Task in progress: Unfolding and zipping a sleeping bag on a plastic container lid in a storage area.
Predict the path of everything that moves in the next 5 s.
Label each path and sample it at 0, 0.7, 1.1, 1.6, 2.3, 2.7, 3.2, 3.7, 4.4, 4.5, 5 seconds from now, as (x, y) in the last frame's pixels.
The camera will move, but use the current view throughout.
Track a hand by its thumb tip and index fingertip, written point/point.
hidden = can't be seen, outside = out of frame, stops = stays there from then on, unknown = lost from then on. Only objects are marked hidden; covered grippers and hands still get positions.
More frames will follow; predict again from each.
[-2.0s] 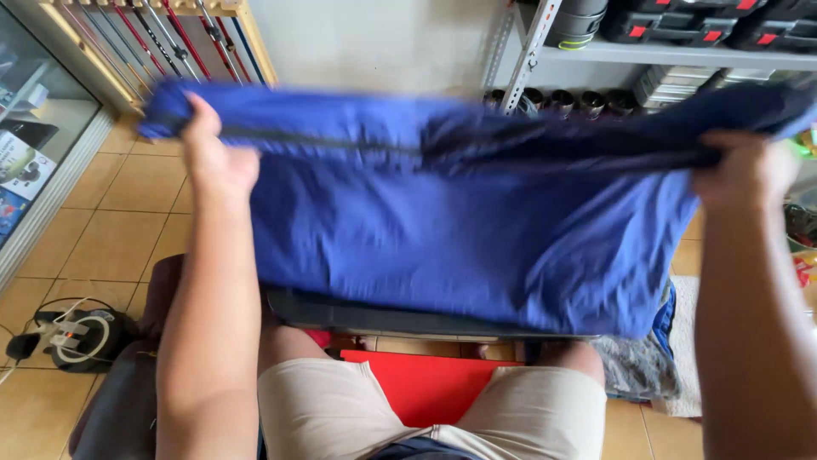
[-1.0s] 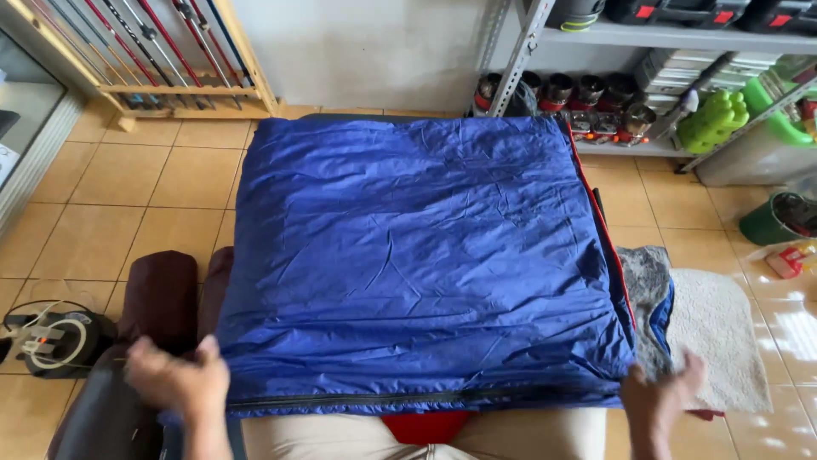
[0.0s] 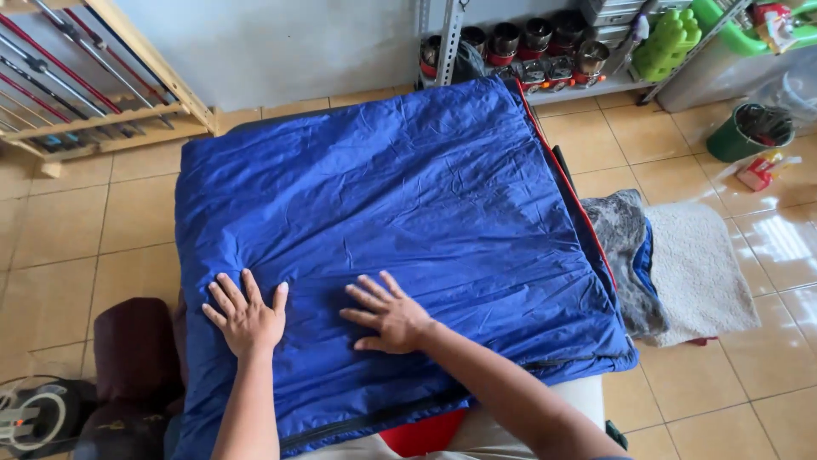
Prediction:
blue sleeping bag: (389, 256) (384, 257) (383, 254) (398, 261) (397, 275) (411, 293) (408, 303) (400, 282) (397, 266) (397, 268) (397, 279)
left hand: (282, 284)/(244, 272) (282, 286)/(246, 273) (282, 282)/(244, 273) (453, 329)/(433, 295) (163, 424)/(162, 417) outside/(153, 458) (385, 273)/(364, 248) (389, 272)/(368, 244) stops
right hand: (355, 349)/(341, 312) (435, 359)/(428, 310) (618, 289)/(644, 262) (493, 320)/(493, 287) (637, 312)/(642, 318) (641, 390)/(643, 374) (423, 301)/(416, 269) (442, 227)/(425, 195) (458, 212)/(466, 171) (421, 277)/(412, 239) (510, 202)/(520, 171)

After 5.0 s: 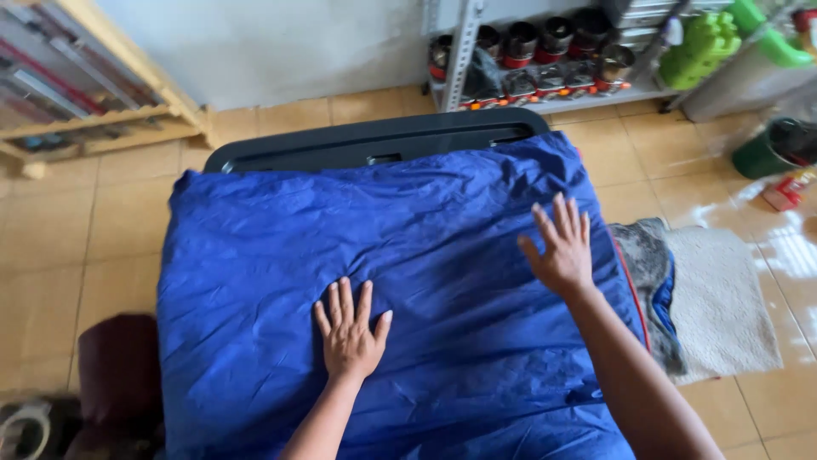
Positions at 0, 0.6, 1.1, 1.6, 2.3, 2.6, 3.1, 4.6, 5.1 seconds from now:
blue sleeping bag: (396, 326) (419, 304) (417, 303) (409, 341) (401, 341) (398, 338) (397, 353) (404, 365) (374, 344)
left hand: (389, 315)/(368, 284) (343, 275)/(340, 244) (388, 281)/(366, 248) (246, 318)/(204, 309) (197, 422)/(163, 407) outside outside (418, 386)/(419, 376) outside
right hand: (521, 241)/(535, 207) (526, 255)/(541, 227) (523, 254)/(539, 227) (518, 252)/(519, 227) (616, 341)/(648, 319) (637, 450)/(626, 435) (646, 434)/(665, 417) (490, 456)/(490, 422) (488, 448)/(489, 408)

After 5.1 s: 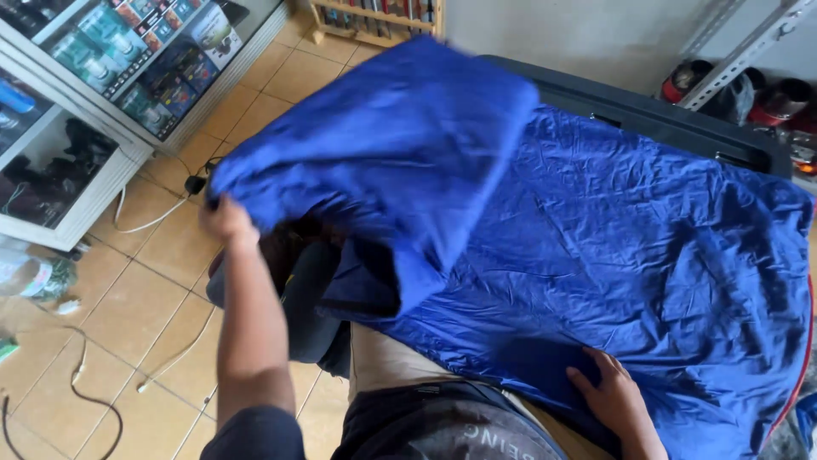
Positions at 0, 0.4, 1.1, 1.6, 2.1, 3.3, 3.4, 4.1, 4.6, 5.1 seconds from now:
blue sleeping bag: (536, 230) (521, 254) (523, 254) (518, 245) (495, 241) (513, 246) (509, 249) (526, 236) (538, 215) (543, 212)
left hand: (221, 191)/(218, 189) (305, 225)/(304, 224) (384, 250)/(362, 237) (381, 239)/(378, 237) (579, 343)/(565, 330) (490, 240)/(479, 210) (486, 235)/(471, 210) (532, 220)/(525, 185) (539, 225)/(531, 185) (541, 222)/(534, 184)
right hand: (571, 372)/(585, 349) (545, 373)/(558, 342) outside/(668, 457) (664, 384)/(680, 372) (576, 388)/(565, 361) (688, 346)/(732, 324) (677, 341)/(697, 340) (600, 297)/(589, 263) (585, 225)/(574, 206) (686, 180)/(689, 163)

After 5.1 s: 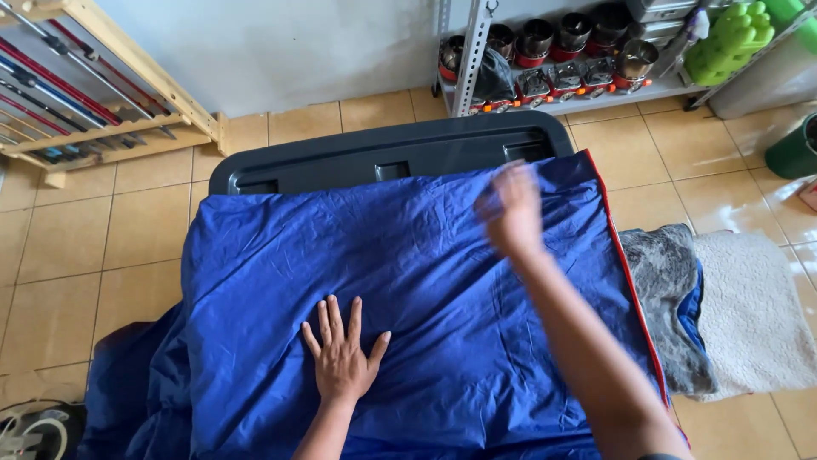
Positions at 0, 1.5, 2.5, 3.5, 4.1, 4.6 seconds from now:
blue sleeping bag: (383, 326) (382, 387) (381, 412) (376, 375) (352, 451) (349, 447)
left hand: (388, 335)/(357, 298) (252, 432)/(233, 411) outside outside outside outside
right hand: (495, 209)/(487, 195) outside outside/(691, 445) outside outside outside

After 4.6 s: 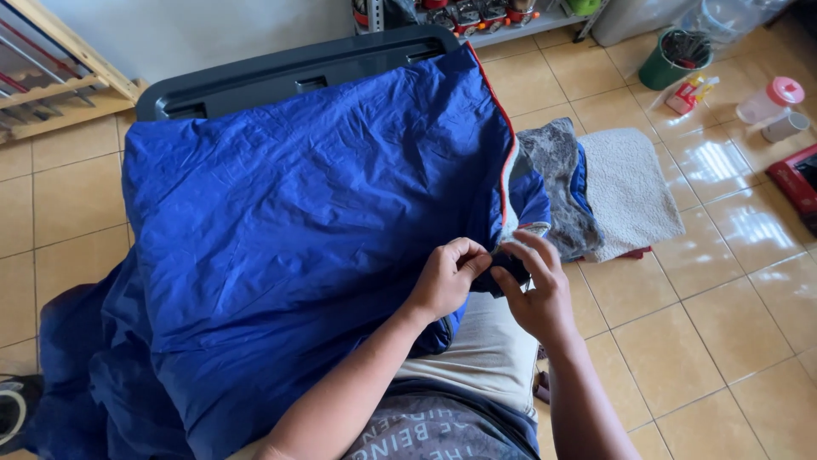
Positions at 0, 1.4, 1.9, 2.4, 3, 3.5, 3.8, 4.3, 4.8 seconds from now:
blue sleeping bag: (294, 243) (289, 241) (289, 243) (302, 245) (322, 251) (324, 257) (300, 272) (301, 259) (298, 256)
left hand: (492, 257)/(488, 262) (452, 224)/(457, 235) (469, 231)/(461, 215) (509, 293)/(525, 270) (305, 368)/(318, 349) (208, 402)/(195, 380) (466, 303)/(454, 256) (487, 293)/(465, 278) (491, 287)/(480, 286)
right hand: (493, 267)/(504, 243) (493, 329)/(499, 326) (506, 287)/(521, 253) (527, 270)/(537, 271) (593, 272)/(601, 271) (562, 257)/(576, 254) (485, 295)/(508, 287) (491, 307)/(507, 293) (502, 314)/(505, 306)

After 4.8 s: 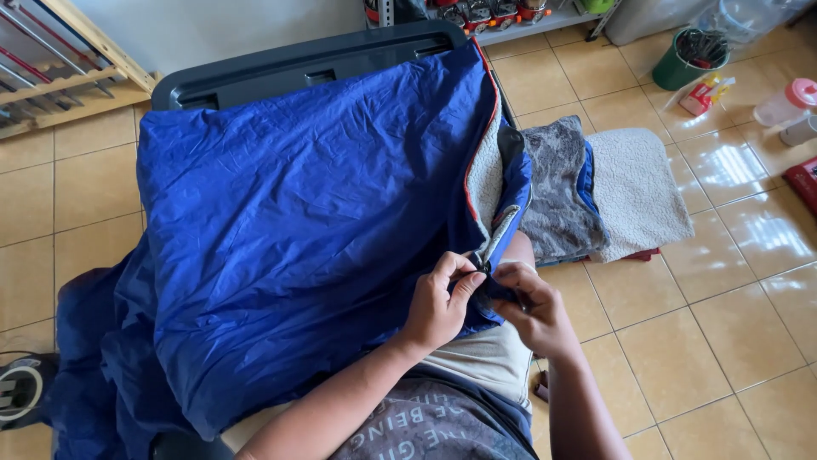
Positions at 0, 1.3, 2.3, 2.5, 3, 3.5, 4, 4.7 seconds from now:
blue sleeping bag: (294, 236) (298, 235) (298, 229) (298, 228) (297, 230) (299, 226) (307, 226) (306, 223)
left hand: (481, 273)/(472, 272) (523, 305)/(512, 301) (522, 296)/(507, 285) (514, 291)/(505, 288) (503, 296)/(500, 301) (495, 298)/(492, 299) (467, 300)/(466, 302) (421, 304)/(428, 295)
right hand: (492, 300)/(495, 292) (502, 274)/(508, 294) (523, 251)/(519, 269) (529, 250)/(528, 271) (597, 237)/(598, 248) (506, 295)/(502, 276) (528, 275)/(527, 265) (465, 287)/(465, 280)

